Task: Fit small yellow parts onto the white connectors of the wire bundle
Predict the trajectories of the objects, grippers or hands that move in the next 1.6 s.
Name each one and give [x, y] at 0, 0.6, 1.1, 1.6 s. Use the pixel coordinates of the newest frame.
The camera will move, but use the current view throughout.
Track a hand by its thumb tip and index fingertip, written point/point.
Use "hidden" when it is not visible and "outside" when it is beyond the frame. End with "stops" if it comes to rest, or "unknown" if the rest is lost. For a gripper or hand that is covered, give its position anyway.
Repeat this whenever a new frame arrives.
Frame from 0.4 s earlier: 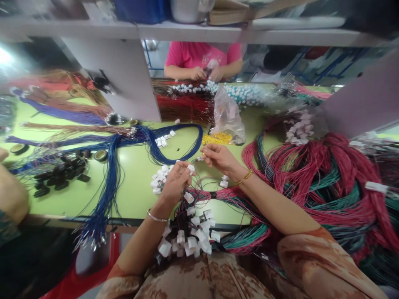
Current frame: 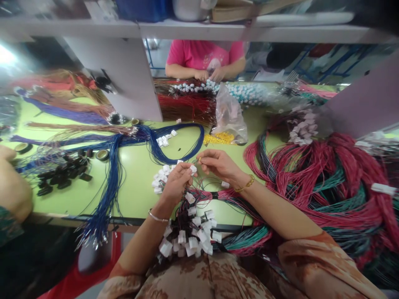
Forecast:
left hand: [195, 170]/[191, 168] [195, 170]/[192, 169] [194, 169]/[190, 170] [195, 195]/[193, 172]
right hand: [200, 161]/[198, 159] [198, 167]/[194, 169] [196, 174]/[188, 169] [222, 188]/[221, 188]

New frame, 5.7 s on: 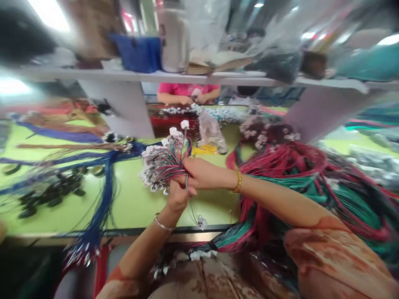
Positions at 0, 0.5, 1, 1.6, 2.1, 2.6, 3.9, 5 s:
red, green and black wire bundle with white connectors: [165, 164] [144, 192] [151, 193] [153, 191] [158, 183] [159, 183] [162, 177] [165, 177]
right hand: [179, 178]/[177, 169] [173, 204]/[165, 199] [171, 202]/[170, 197] [159, 203]/[155, 200] [178, 185]/[175, 186] [177, 183]/[175, 181] [181, 171]/[181, 171] [176, 177]/[176, 172]

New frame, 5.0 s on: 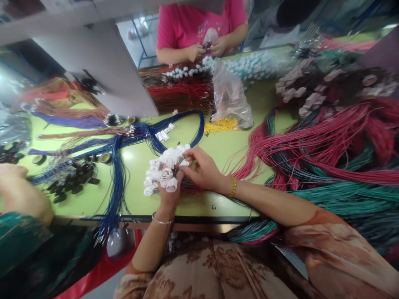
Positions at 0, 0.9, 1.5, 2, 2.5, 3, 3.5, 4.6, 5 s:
small yellow part: hidden [205, 134] [204, 140] [194, 157] [193, 157] [193, 160] hidden hidden hidden
right hand: [181, 169]/[181, 162] [207, 133]/[208, 134] [204, 141]/[204, 139] [194, 157]/[195, 157] [195, 159]/[195, 156] [197, 159]/[194, 162] [193, 162]/[197, 160] [194, 158]/[193, 157] [213, 134]/[210, 134]

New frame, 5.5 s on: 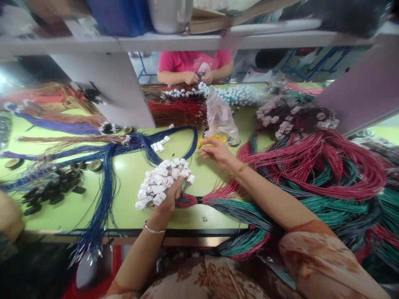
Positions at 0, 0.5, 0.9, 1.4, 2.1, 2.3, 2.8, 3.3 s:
small yellow part: [199, 149] [188, 167] [185, 169] hidden hidden hidden hidden hidden
right hand: [200, 148]/[202, 146] [188, 169]/[189, 167] [187, 172]/[186, 171] [190, 174]/[188, 170] [209, 146]/[206, 148] [208, 147]/[206, 149] [206, 147]/[205, 149] [199, 149]/[199, 150]

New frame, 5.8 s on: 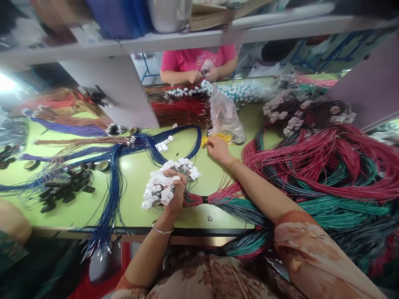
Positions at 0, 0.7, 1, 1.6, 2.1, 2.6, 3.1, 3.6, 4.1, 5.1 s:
small yellow part: hidden hidden [203, 145] [196, 150] [189, 163] [186, 170] hidden hidden hidden hidden
left hand: [178, 176]/[176, 175] [180, 175]/[185, 166] [184, 176]/[186, 167] [184, 175]/[184, 170] [186, 176]/[183, 171] [187, 176]/[187, 172] [186, 176]/[183, 176] [182, 173]/[179, 173] [185, 170]/[183, 173] unknown
right hand: [208, 146]/[206, 147] [210, 147]/[209, 147] [205, 147]/[207, 148] [198, 151]/[197, 148] [190, 163]/[191, 162] [190, 171]/[188, 173] [188, 182]/[175, 177] [186, 178]/[187, 172] [189, 204]/[186, 199] [214, 145]/[213, 145]

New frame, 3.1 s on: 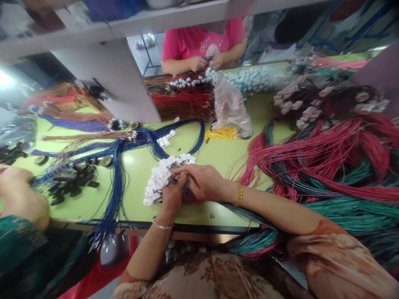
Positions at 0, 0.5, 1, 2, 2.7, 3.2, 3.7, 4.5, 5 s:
small yellow part: hidden hidden hidden hidden hidden [215, 140] [197, 163] [197, 169] hidden
right hand: [189, 179]/[176, 174] [188, 174]/[189, 168] [190, 201]/[187, 196] [218, 139]/[217, 140] [224, 139]/[220, 139] [217, 141]/[216, 142] [200, 163]/[198, 162] [200, 172]/[198, 174] [194, 176]/[191, 171]

